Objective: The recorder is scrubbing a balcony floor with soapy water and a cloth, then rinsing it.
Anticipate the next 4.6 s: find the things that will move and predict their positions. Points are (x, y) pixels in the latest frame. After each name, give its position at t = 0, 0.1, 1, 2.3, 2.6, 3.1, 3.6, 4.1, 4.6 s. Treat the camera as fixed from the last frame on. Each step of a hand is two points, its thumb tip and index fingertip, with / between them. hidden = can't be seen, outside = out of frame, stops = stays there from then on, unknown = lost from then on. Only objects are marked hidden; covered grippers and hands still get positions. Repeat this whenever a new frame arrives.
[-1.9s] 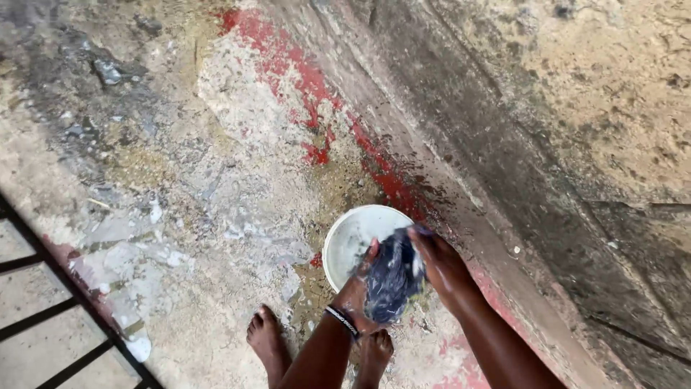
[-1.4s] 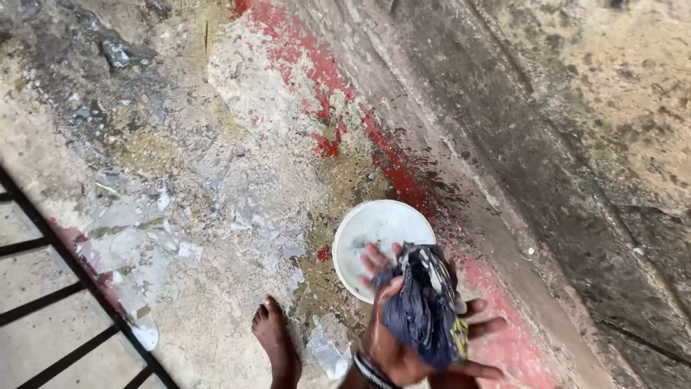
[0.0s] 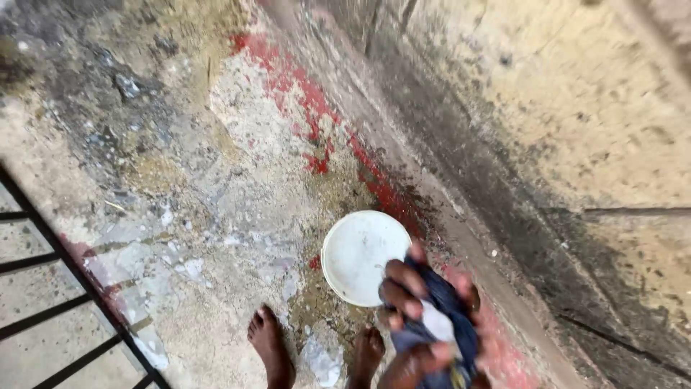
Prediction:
blue cleaning cloth: (436, 326) (440, 338) (344, 293) outside outside outside outside outside outside
left hand: (263, 307)/(272, 316) (259, 312)/(263, 316) (229, 326)/(229, 334) outside outside unknown
right hand: (478, 277)/(411, 250) (478, 304)/(431, 282) (305, 260)/(316, 267) outside outside outside outside outside outside

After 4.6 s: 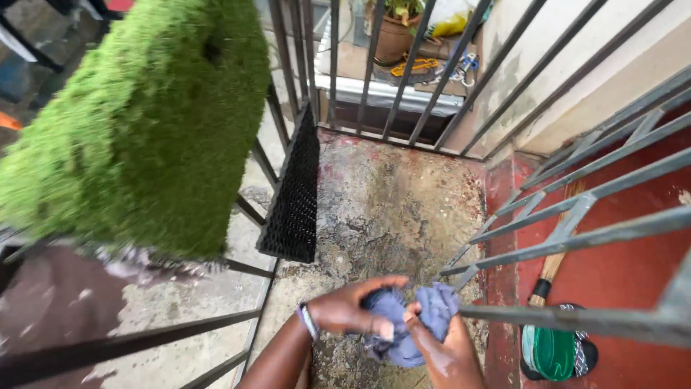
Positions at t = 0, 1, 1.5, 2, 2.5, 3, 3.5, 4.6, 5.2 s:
blue cleaning cloth: (410, 322) (458, 281) (488, 204) (474, 196) (464, 169) (429, 156) (334, 143) (340, 188) (377, 165)
left hand: (395, 327)/(404, 283) (428, 214)/(426, 211) (457, 183)/(453, 189) (451, 200)/(451, 203) (423, 183)/(424, 187) (368, 164)/(368, 166) (335, 150)/(336, 140) (351, 196)/(336, 188) (372, 176)/(375, 164)
right hand: (412, 321)/(418, 302) (464, 301)/(475, 284) (501, 199)/(514, 199) (468, 200)/(477, 192) (447, 172)/(465, 168) (428, 168)/(421, 159) (349, 157)/(338, 154) (348, 187)/(342, 181) (396, 159)/(395, 155)

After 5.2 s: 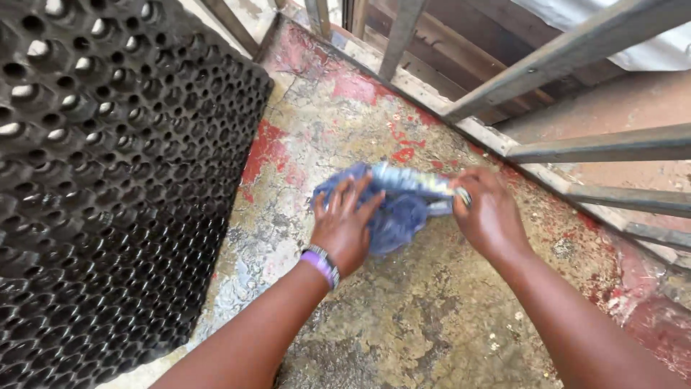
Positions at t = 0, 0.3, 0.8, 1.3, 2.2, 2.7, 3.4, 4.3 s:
blue cleaning cloth: (387, 203) (380, 227) (419, 205) (321, 258) (416, 315) (438, 368) outside (558, 366)
left hand: (358, 233)/(381, 200) (376, 251)/(381, 232) (391, 218)/(398, 194) (305, 257)/(310, 234) (387, 311)/(405, 299) (414, 379)/(421, 367) outside outside/(541, 375)
right hand: (446, 208)/(448, 191) (393, 259)/(407, 236) (426, 222)/(425, 194) (361, 261)/(349, 234) (450, 336)/(441, 307) outside/(444, 371) outside outside/(568, 379)

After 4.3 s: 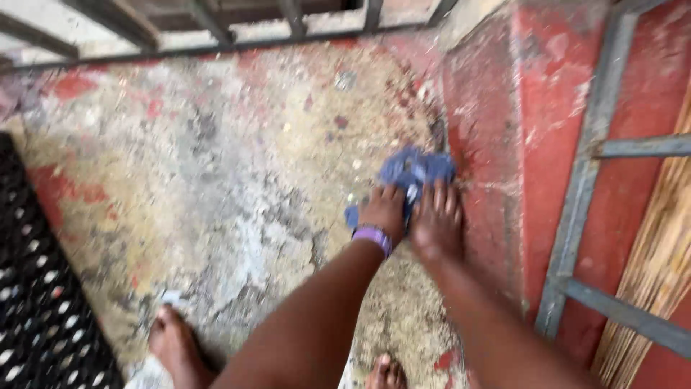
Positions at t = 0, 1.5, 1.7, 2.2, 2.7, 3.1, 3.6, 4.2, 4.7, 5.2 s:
blue cleaning cloth: (410, 178) (300, 272) (268, 327) (160, 264) (217, 364) stops
black perforated rubber mat: (38, 286) (38, 286) (38, 286) (38, 286) (38, 286) (67, 250) (216, 224) outside (70, 49) (133, 103)
left hand: (402, 212)/(400, 197) (278, 314)/(274, 291) (218, 352)/(220, 329) (139, 307)/(114, 274) outside outside outside outside outside/(161, 337) outside
right hand: (414, 209)/(428, 183) (291, 310)/(281, 288) (249, 342)/(234, 320) (138, 304)/(93, 285) outside outside outside/(51, 270) outside (83, 142)/(191, 102) (242, 57)/(249, 83)

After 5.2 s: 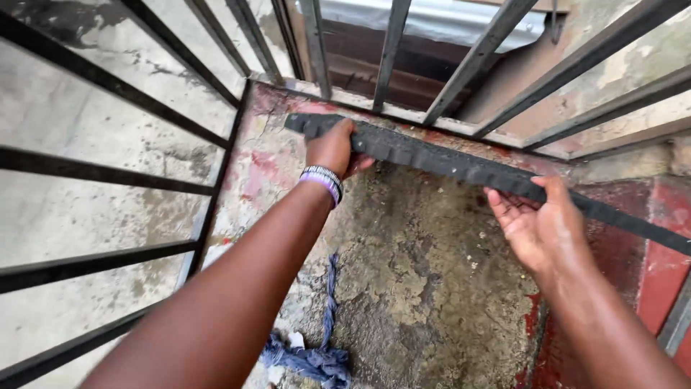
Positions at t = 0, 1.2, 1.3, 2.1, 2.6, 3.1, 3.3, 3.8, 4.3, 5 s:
blue cleaning cloth: (308, 359) (336, 279) (365, 209) (259, 179) (249, 228) (258, 318) (239, 294) (214, 328) (261, 387) (300, 315)
black perforated rubber mat: (475, 173) (351, 145) stops
left hand: (350, 121)/(355, 134) (312, 282)/(298, 258) (330, 243)/(307, 203) (212, 237)/(202, 216) (232, 266)/(229, 241) (228, 347)/(231, 344) (209, 288)/(210, 281) (199, 365)/(185, 337) outside/(234, 379) (267, 326)/(274, 310)
right hand: (547, 173)/(533, 183) (351, 284)/(352, 258) (380, 224)/(383, 201) (237, 211)/(245, 191) (230, 266)/(231, 244) (244, 350)/(240, 338) (230, 290)/(227, 270) (208, 364)/(191, 344) outside/(241, 378) (315, 328)/(303, 306)

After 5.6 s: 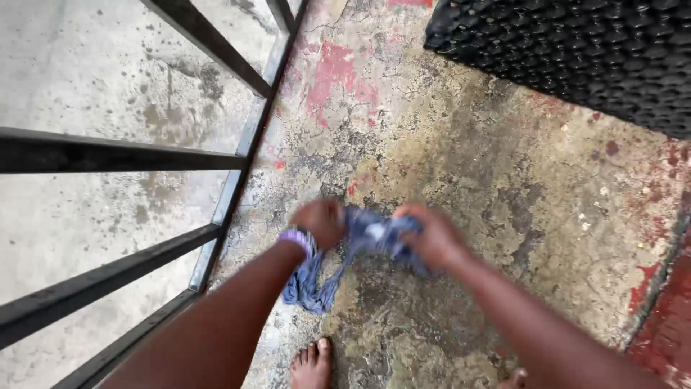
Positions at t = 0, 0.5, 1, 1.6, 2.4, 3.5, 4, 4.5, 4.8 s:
blue cleaning cloth: (362, 240) (355, 212) (296, 258) outside outside outside outside outside outside
left hand: (350, 229)/(341, 224) (352, 249)/(366, 213) (314, 296)/(296, 262) outside (374, 385)/(370, 383) outside outside outside outside
right hand: (403, 237)/(395, 223) (351, 243)/(371, 214) (327, 266)/(323, 246) outside outside outside outside outside outside

